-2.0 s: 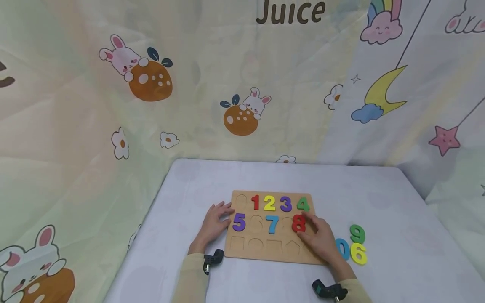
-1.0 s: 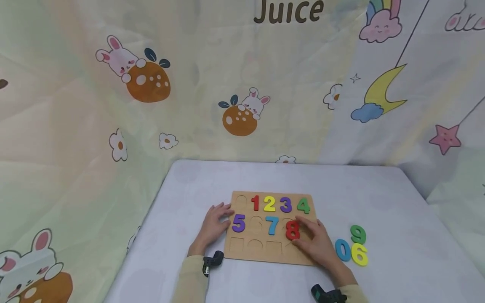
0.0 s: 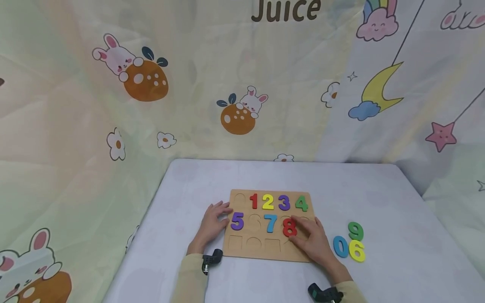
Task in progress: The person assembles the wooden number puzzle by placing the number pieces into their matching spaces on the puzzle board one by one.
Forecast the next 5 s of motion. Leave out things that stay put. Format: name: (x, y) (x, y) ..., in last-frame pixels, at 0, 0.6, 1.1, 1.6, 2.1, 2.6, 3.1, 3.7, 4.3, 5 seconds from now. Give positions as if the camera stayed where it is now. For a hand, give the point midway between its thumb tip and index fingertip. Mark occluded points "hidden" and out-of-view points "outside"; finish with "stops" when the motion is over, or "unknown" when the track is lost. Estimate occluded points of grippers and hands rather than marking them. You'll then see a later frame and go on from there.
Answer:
blue number 0 piece: (340, 247) (340, 247) (340, 247) (340, 247) (340, 247) (340, 247) (340, 247) (340, 247) (336, 241) (308, 228)
right hand: (293, 228) (290, 226) (291, 224) (294, 223) (298, 220) (307, 218) (333, 229) (342, 248) (338, 242) (309, 228)

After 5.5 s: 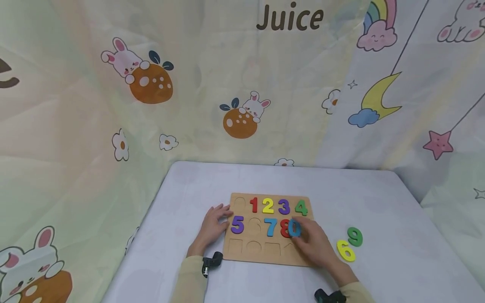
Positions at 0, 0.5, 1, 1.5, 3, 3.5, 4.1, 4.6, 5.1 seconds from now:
blue number 0 piece: (295, 228) (283, 226) (270, 224) (267, 220) (249, 212) (248, 211) (246, 208) (243, 206) (242, 204)
right hand: (294, 229) (283, 227) (271, 226) (266, 222) (248, 214) (248, 211) (247, 208) (244, 204) (243, 204)

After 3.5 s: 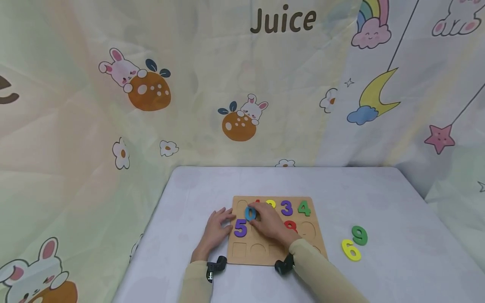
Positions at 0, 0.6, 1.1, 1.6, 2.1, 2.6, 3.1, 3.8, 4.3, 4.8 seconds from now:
blue number 0 piece: (250, 214) (248, 211) (245, 208) stops
right hand: (250, 214) (248, 210) (245, 207) (244, 206) (242, 206) (242, 206) (243, 205) (248, 207) (261, 207) (277, 209)

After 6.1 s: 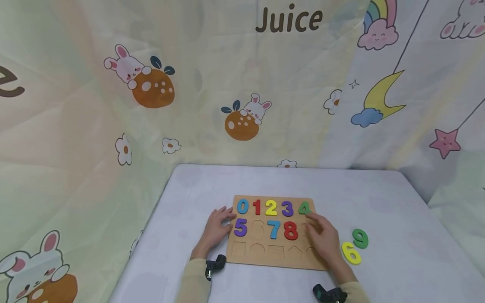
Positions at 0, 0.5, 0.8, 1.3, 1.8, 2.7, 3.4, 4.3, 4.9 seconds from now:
green number 9 piece: (360, 238) (360, 238) (360, 238) (360, 236) (359, 237) (357, 236) (337, 228) (316, 229) (309, 230)
right hand: (310, 221) (331, 223) (346, 225) (361, 229) (362, 236) (360, 237) (340, 229) (317, 229) (310, 230)

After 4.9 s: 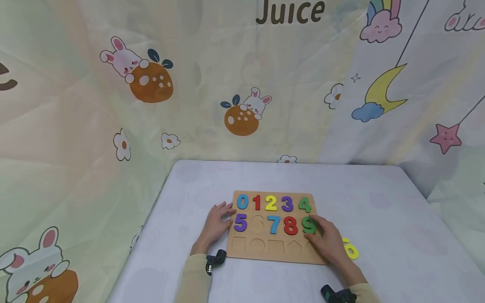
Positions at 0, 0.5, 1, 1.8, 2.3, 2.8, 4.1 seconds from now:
right hand: (310, 226) (310, 227) (311, 227) (312, 227) (326, 228) (344, 238) (347, 251)

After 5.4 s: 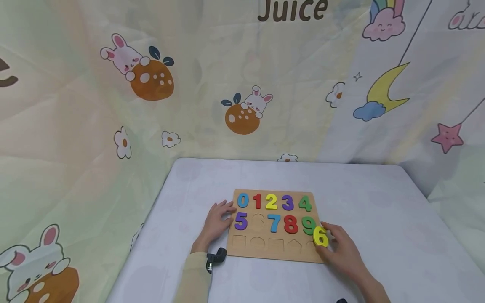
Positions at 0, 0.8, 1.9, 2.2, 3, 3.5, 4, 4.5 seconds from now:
yellow number 6 piece: (321, 237) (297, 234) (273, 228) (268, 224) (259, 222) stops
right hand: (321, 236) (297, 233) (273, 227) (268, 224) (260, 222) stops

